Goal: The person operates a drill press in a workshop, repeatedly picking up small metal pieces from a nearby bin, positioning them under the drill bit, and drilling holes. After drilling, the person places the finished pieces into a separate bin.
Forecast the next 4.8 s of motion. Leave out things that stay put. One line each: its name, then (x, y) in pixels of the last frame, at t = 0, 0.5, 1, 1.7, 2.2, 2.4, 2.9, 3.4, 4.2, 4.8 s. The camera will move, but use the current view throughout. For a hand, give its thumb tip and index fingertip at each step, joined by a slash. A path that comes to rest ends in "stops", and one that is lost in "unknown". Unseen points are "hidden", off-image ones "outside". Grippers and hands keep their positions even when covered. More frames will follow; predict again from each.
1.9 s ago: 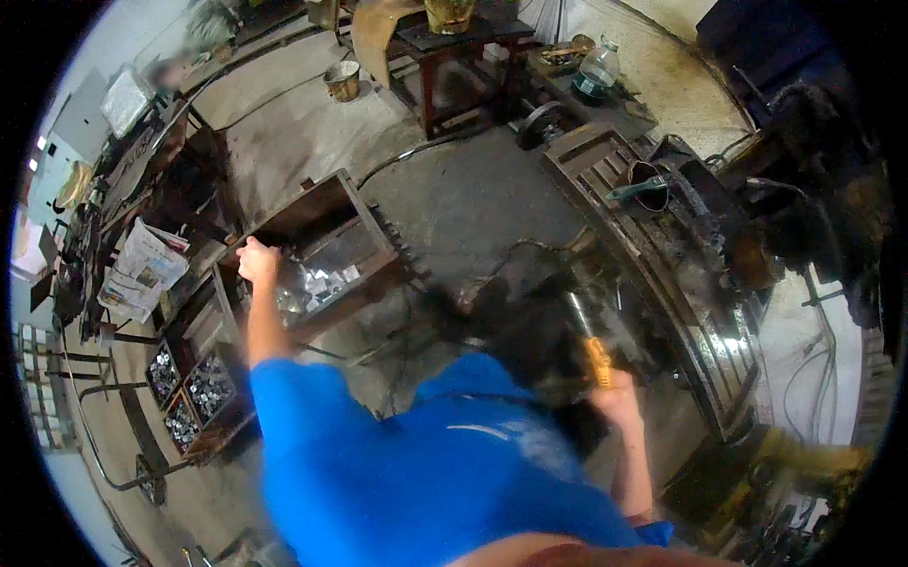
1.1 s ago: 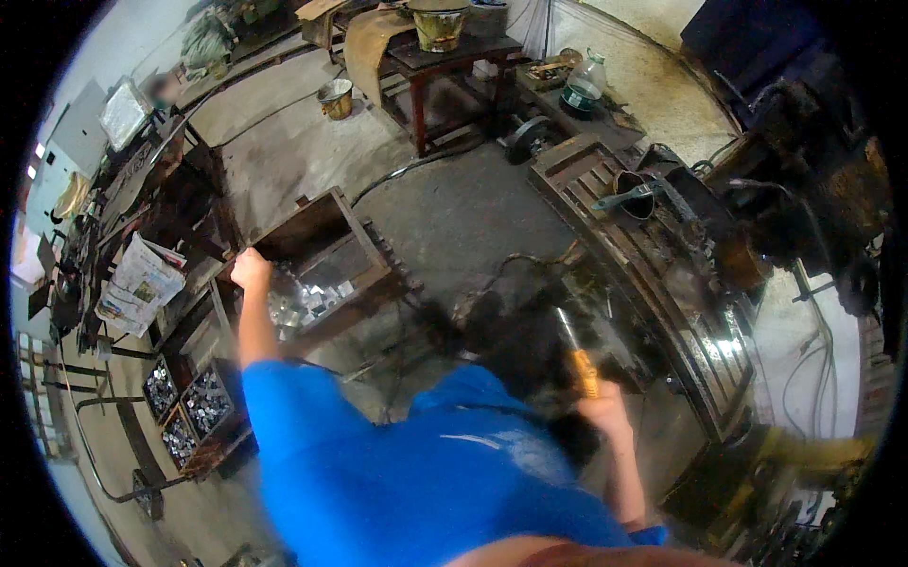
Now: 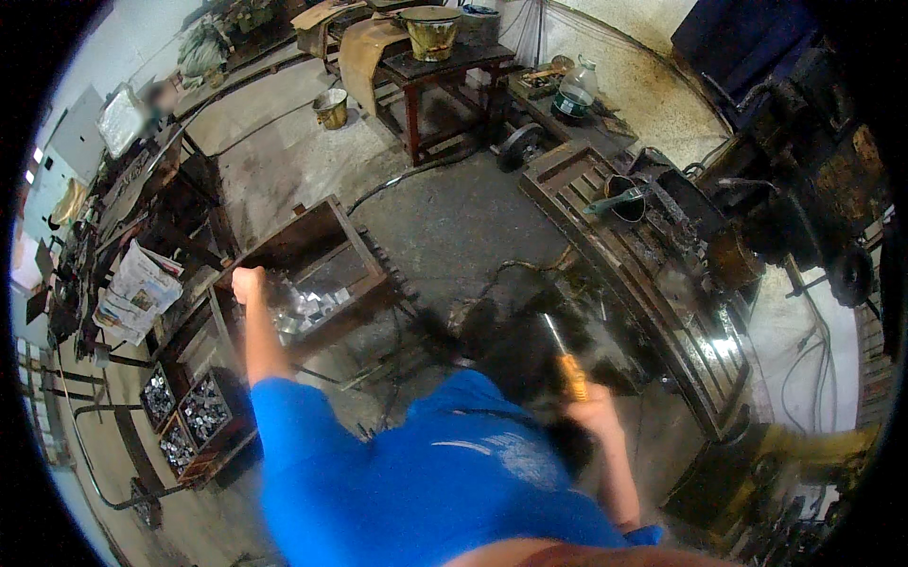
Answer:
orange-handled screwdriver: (567, 364) (564, 366) (560, 362) (584, 367) (674, 410) (676, 403) (665, 368) (683, 380) stops
small metal block: hidden hidden hidden (541, 265) (682, 283) (676, 281) (677, 279) (685, 274) stops
left hand: (259, 271)/(250, 274) (264, 271)/(252, 272) (257, 263)/(244, 268) (534, 279)/(542, 252) (674, 283)/(692, 277) (667, 282)/(684, 278) (671, 282)/(677, 271) (680, 278)/(682, 261) (679, 275)/(674, 261) (679, 272)/(672, 260)
right hand: (573, 405)/(576, 398) (568, 404)/(568, 396) (566, 403)/(568, 394) (585, 414)/(590, 409) (645, 447)/(647, 445) (648, 440)/(652, 438) (656, 388)/(657, 383) (769, 413)/(777, 397) (828, 460)/(834, 444) (827, 451)/(832, 441)

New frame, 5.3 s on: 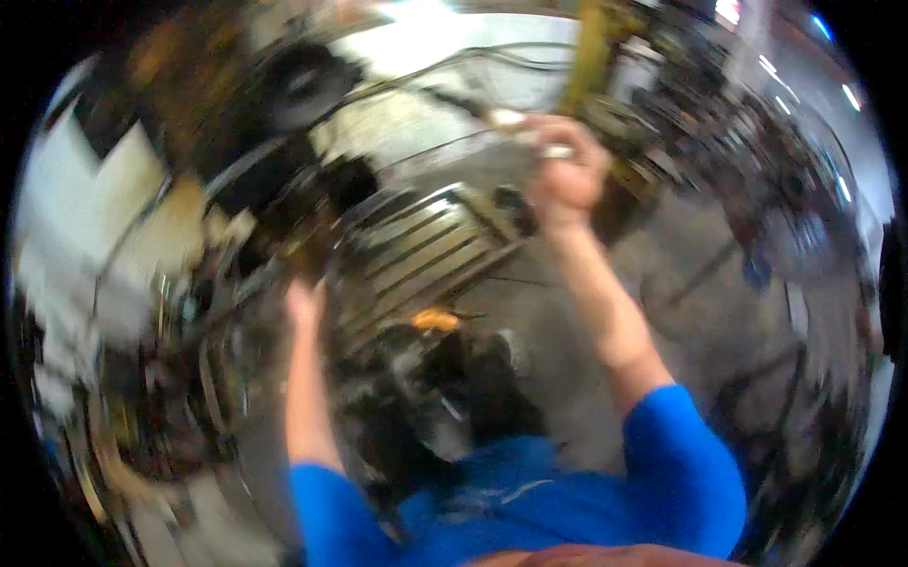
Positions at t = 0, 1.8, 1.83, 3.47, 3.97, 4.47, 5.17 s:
drill press feed lever: (475, 108) (545, 121) (544, 110) outside outside outside hidden
small metal block: hidden hidden hidden hidden hidden outside (234, 521)
left hand: (323, 279)/(306, 280) (261, 553)/(247, 544) outside/(252, 561) outside outside outside (226, 536)/(226, 534)
right hand: (531, 138)/(529, 137) (536, 149)/(528, 146) (548, 141)/(543, 137) outside unknown

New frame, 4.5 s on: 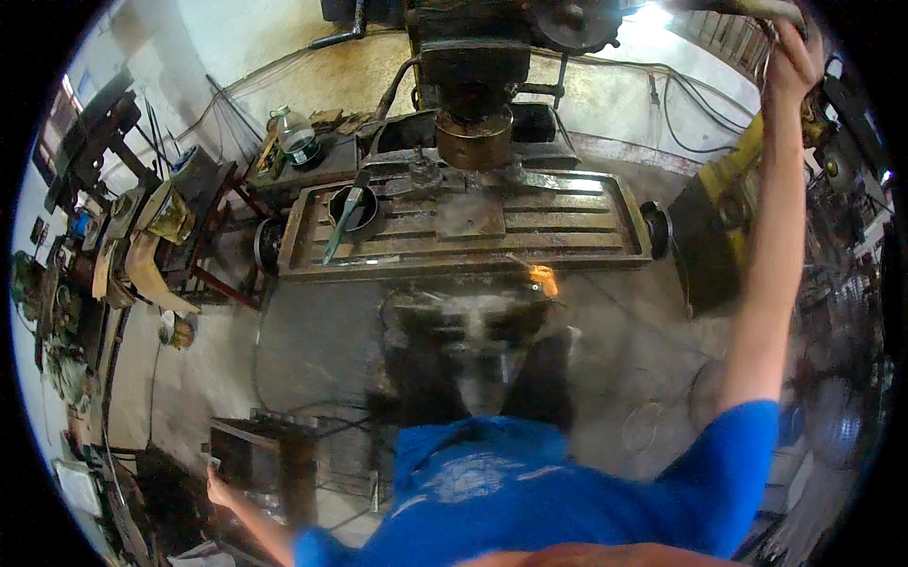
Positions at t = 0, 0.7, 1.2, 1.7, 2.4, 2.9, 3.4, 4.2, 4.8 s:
orange-handled screwdriver: (536, 272) (530, 265) (505, 227) (520, 286) (532, 239) (531, 256) (536, 273) stops
drill press feed lever: (726, 4) hidden hidden hidden hidden hidden (761, 9) (715, 117) (709, 110)
small metal block: (211, 461) (235, 354) (271, 346) (384, 283) (468, 202) (474, 194) (466, 186) stops
left hand: (206, 466)/(215, 471) (219, 359)/(220, 357) (267, 339)/(271, 331) (382, 280)/(379, 283) (467, 212)/(465, 197) (465, 204)/(468, 189) (470, 195)/(456, 180) (469, 193)/(451, 190) (468, 194)/(451, 190)
right hand: (787, 32)/(789, 21) (541, 298)/(542, 299) (530, 257)/(538, 254) (561, 315)/(568, 312) (554, 276)/(562, 279) (551, 281)/(546, 275) (658, 203)/(655, 184) (779, 192)/(760, 141) (762, 170)/(754, 141)

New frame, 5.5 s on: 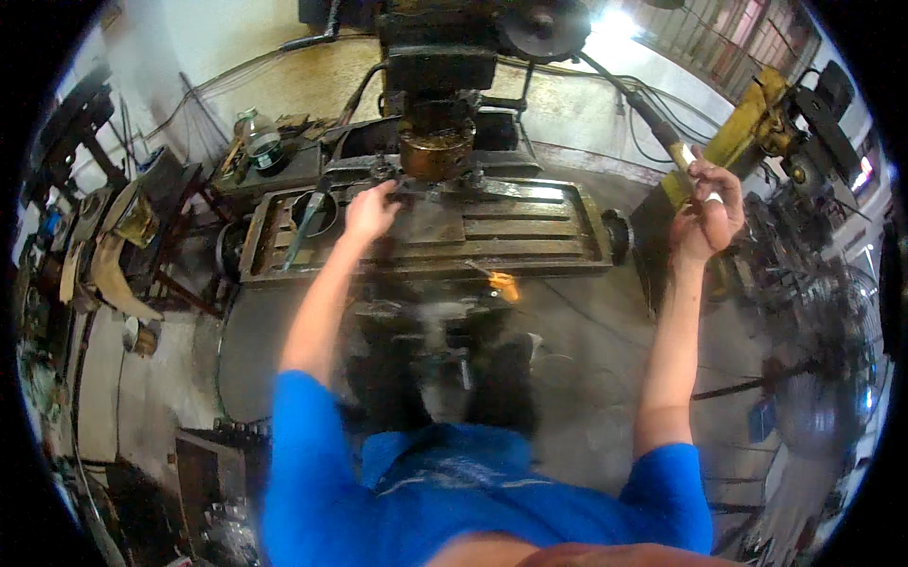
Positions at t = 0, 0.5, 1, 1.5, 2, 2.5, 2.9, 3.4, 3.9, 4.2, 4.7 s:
green-handled brush: (304, 228) (304, 216) (393, 201) (401, 203) (403, 221) (408, 222) (410, 224) (417, 219) (424, 210) (424, 201) (346, 213)
drill press feed lever: (664, 133) (660, 124) (663, 128) (655, 142) (644, 147) (643, 150) (650, 143) (670, 124) (709, 72) (713, 29) (702, 22)
left hand: (394, 206)/(388, 184) (300, 243)/(290, 222) (384, 210)/(383, 204) (391, 214)/(390, 209) (383, 236)/(383, 229) (392, 241)/(387, 230) (388, 244)/(383, 230) (401, 241)/(395, 226) (410, 230)/(406, 217) (412, 224)/(409, 212) (334, 243)/(330, 228)
right hand: (705, 201)/(708, 168) (709, 194)/(711, 160) (708, 189)/(709, 165) (696, 206)/(695, 185) (678, 221)/(679, 204) (678, 223)/(678, 204) (691, 212)/(687, 187) (721, 178)/(717, 159) (773, 85)/(761, 78) (766, 15)/(757, 7) (760, 10)/outside

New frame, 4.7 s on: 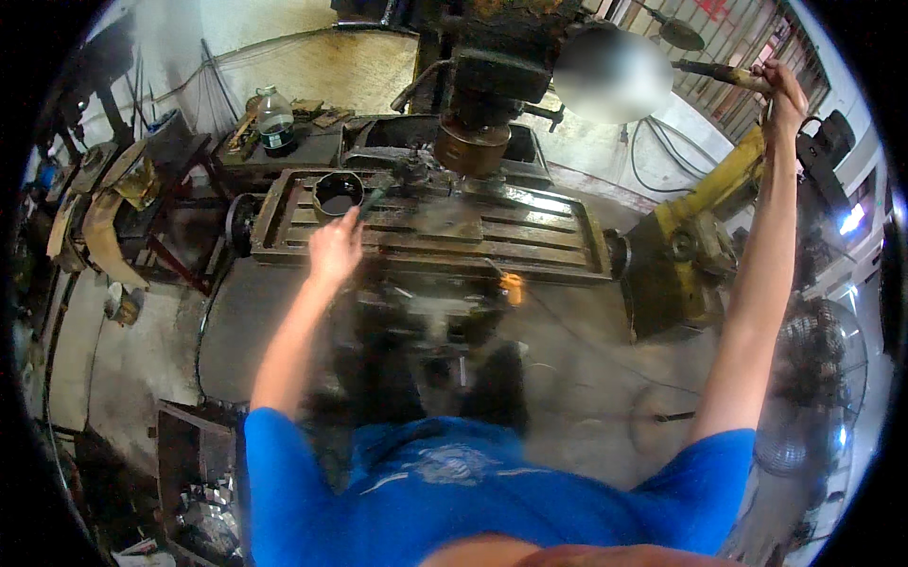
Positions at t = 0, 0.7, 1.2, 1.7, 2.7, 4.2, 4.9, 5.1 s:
orange-handled screwdriver: (508, 282) (505, 281) (517, 265) (474, 212) (388, 382) (413, 371) (495, 332) (508, 323)
green-handled brush: (375, 197) (330, 208) stops
small metal block: (460, 187) (460, 187) (460, 187) (460, 187) (283, 362) hidden hidden hidden
small metal block: hidden hidden hidden hidden hidden (282, 330) (421, 266) (433, 218)
left hand: (359, 225)/(356, 209) (308, 244)/(289, 218) (279, 327)/(266, 315) (285, 337)/(274, 325) (293, 360)/(290, 344) (274, 329)/(269, 317) (431, 246)/(412, 254) (444, 215)/(419, 219)
right hand: (775, 69)/(768, 60) (516, 306)/(512, 301) (529, 307)/(518, 285) (491, 240)/(499, 237) (441, 396)/(441, 389) (460, 403)/(451, 387) (525, 375)/(527, 366) (530, 366)/(534, 358)

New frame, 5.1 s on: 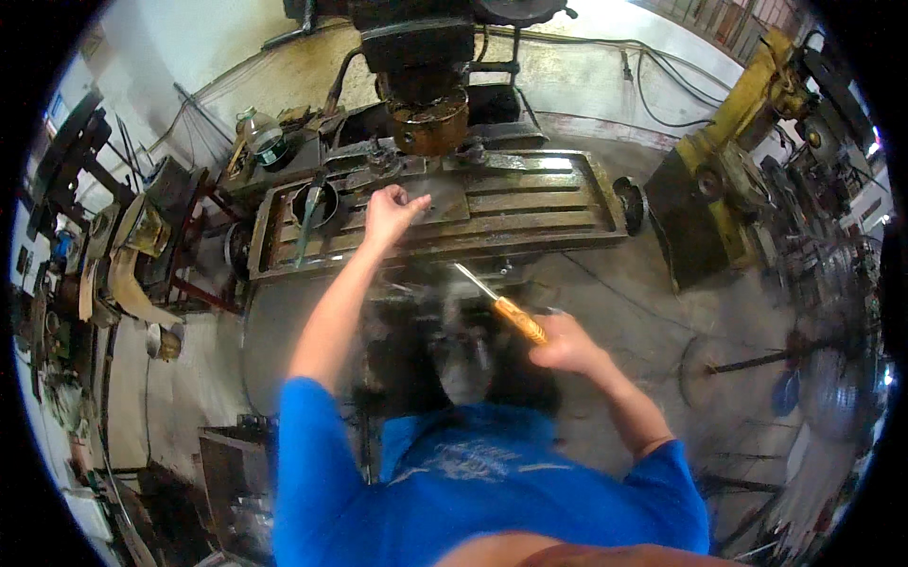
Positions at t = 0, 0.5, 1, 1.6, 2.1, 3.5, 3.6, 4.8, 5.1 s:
orange-handled screwdriver: (505, 308) (471, 252) (504, 244) (507, 259) stops
drill press feed lever: outside outside outside outside outside (637, 67) (634, 70) (646, 116) (634, 115)
small metal block: (413, 207) (410, 191) (420, 194) (431, 188) (436, 180) (429, 175) (430, 173) hidden hidden
left hand: (424, 201)/(399, 211) (417, 198)/(406, 187) (422, 202)/(418, 188) (426, 198)/(427, 181) (435, 187)/(434, 173) (432, 182)/(420, 168) (432, 181)/(421, 169) (226, 486)/(219, 484) (234, 504)/(226, 506)
right hand: (536, 351)/(543, 339) (509, 279)/(516, 283) (519, 269)/(516, 264) (560, 301)/(555, 290) (608, 272)/(594, 256) (727, 159)/(730, 149) (724, 164)/(727, 153) (706, 153)/(703, 147) (698, 163)/(693, 153)

